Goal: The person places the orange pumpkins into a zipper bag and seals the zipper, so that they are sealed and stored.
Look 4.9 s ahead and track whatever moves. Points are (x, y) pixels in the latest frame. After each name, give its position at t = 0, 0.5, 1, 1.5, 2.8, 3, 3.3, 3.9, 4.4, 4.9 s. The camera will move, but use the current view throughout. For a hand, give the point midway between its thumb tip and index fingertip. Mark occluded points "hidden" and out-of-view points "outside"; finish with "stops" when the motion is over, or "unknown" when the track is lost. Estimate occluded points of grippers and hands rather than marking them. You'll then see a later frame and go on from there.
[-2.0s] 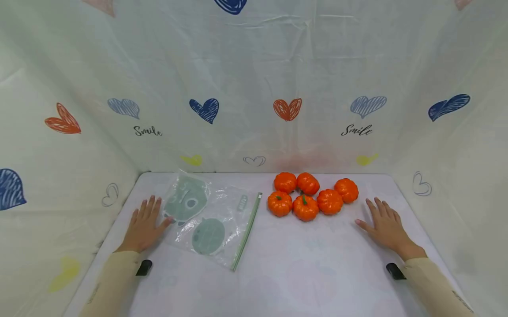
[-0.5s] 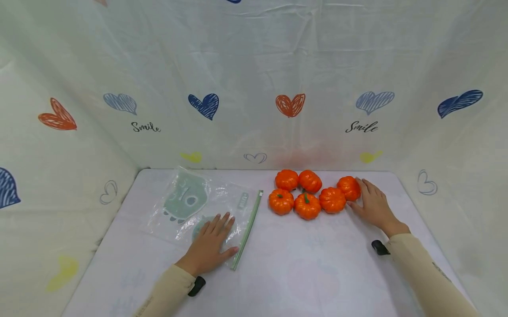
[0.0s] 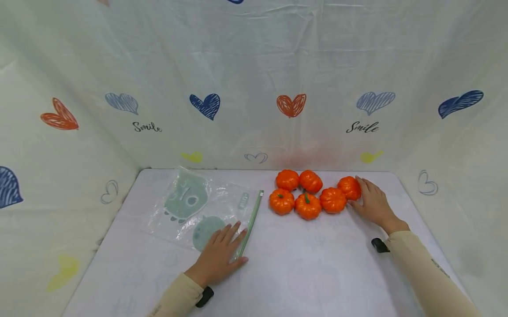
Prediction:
small orange pumpkin: (349, 188) (349, 188) (349, 189) (350, 189) (356, 184) (353, 182) (344, 184) (317, 195) (293, 206) (275, 214)
left hand: (245, 246) (248, 255) (240, 246) (232, 246) (229, 237) (229, 236) (230, 234) (231, 230) (233, 228) (235, 228)
right hand: (353, 191) (353, 191) (352, 191) (352, 191) (359, 187) (357, 186) (347, 187) (319, 199) (295, 211) (275, 219)

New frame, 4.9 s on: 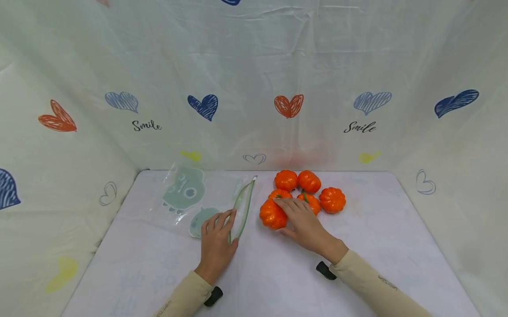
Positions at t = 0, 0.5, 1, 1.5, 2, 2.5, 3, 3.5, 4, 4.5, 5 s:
small orange pumpkin: (273, 214) (260, 215) (248, 214) (239, 216) (236, 218) (234, 218) (227, 216) stops
right hand: (274, 219) (259, 219) (245, 217) (237, 219) (235, 221) (235, 222) (242, 219) (278, 210) (315, 202) (338, 201) (336, 203)

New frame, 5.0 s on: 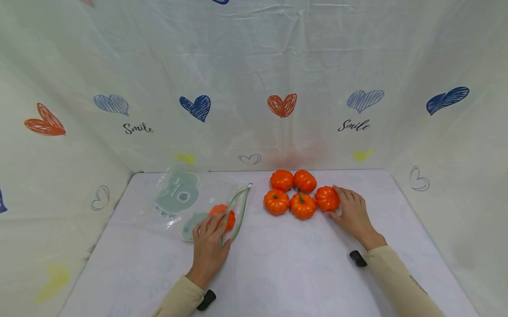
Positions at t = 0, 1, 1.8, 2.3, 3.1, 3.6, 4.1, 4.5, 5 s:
small orange pumpkin: (222, 217) (222, 217) (222, 217) (222, 217) (222, 217) (222, 217) (222, 217) (216, 215) (208, 215)
small orange pumpkin: (327, 199) (333, 197) (318, 197) (296, 206) (266, 219) (255, 223) (247, 226) (239, 225) (233, 225)
right hand: (331, 202) (337, 200) (322, 202) (299, 211) (268, 222) (256, 226) (247, 228) (239, 227) (230, 226)

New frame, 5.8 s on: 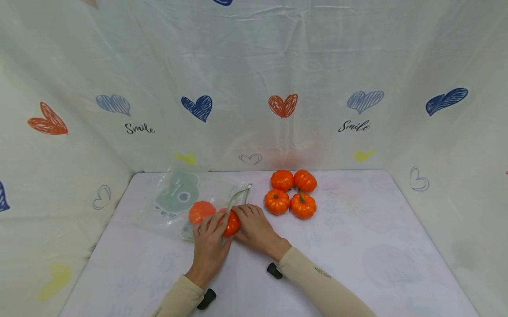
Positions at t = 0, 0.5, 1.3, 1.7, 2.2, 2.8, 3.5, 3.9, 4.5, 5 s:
small orange pumpkin: (229, 224) (224, 222) (219, 221) stops
small orange pumpkin with green stem: (303, 206) (303, 206) (303, 206) (303, 206) (303, 206) (303, 205) (305, 207) (310, 210) (308, 212) (295, 216)
right hand: (229, 224) (227, 225) (248, 219) (278, 211) (306, 207) (309, 208) (308, 211) (313, 215) (311, 217) (297, 222)

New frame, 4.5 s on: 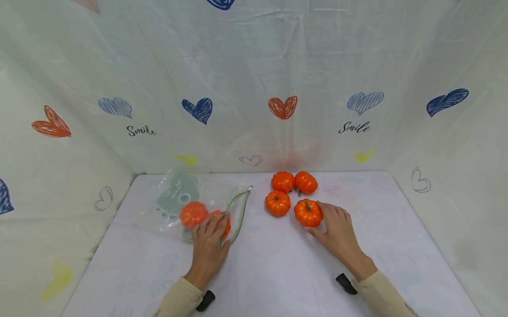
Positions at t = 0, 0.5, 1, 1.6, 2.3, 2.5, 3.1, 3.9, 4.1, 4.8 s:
small orange pumpkin: (194, 215) (194, 215) (194, 215) (194, 215) (189, 215) (186, 214) (178, 210) (175, 209) stops
small orange pumpkin: (219, 223) (219, 223) (219, 223) (219, 223) (212, 220) (207, 220) (197, 221) (194, 221) stops
small orange pumpkin with green stem: (308, 213) (295, 217) (275, 222) (249, 224) (238, 224) (234, 223) (227, 227) (224, 226) stops
right hand: (311, 218) (297, 223) (278, 228) (251, 229) (237, 227) (232, 226) (227, 228) (229, 229) (228, 228) (262, 212)

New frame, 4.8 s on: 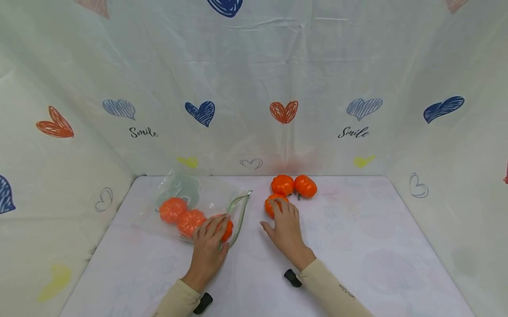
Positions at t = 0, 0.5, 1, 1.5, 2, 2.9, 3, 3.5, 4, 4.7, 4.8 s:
small orange pumpkin: (173, 210) (173, 210) (173, 210) (173, 210) (173, 210) (173, 210) (173, 210) (173, 210) (168, 208) (161, 207) (162, 206)
small orange pumpkin: (191, 223) (191, 223) (191, 223) (191, 223) (191, 223) (191, 223) (191, 223) (191, 223) (186, 221) (179, 220) (179, 220)
small orange pumpkin with green stem: (221, 228) (221, 228) (221, 228) (221, 228) (221, 228) (221, 228) (221, 228) (221, 228) (212, 221) (207, 215) (207, 215)
small orange pumpkin: (275, 205) (275, 205) (276, 205) (276, 206) (275, 208) (265, 217) (262, 218) (246, 226) (237, 225) (232, 214) (232, 214)
right hand: (262, 214) (278, 209) (277, 208) (276, 209) (276, 211) (264, 221) (261, 221) (244, 230) (233, 228) (230, 216) (230, 216)

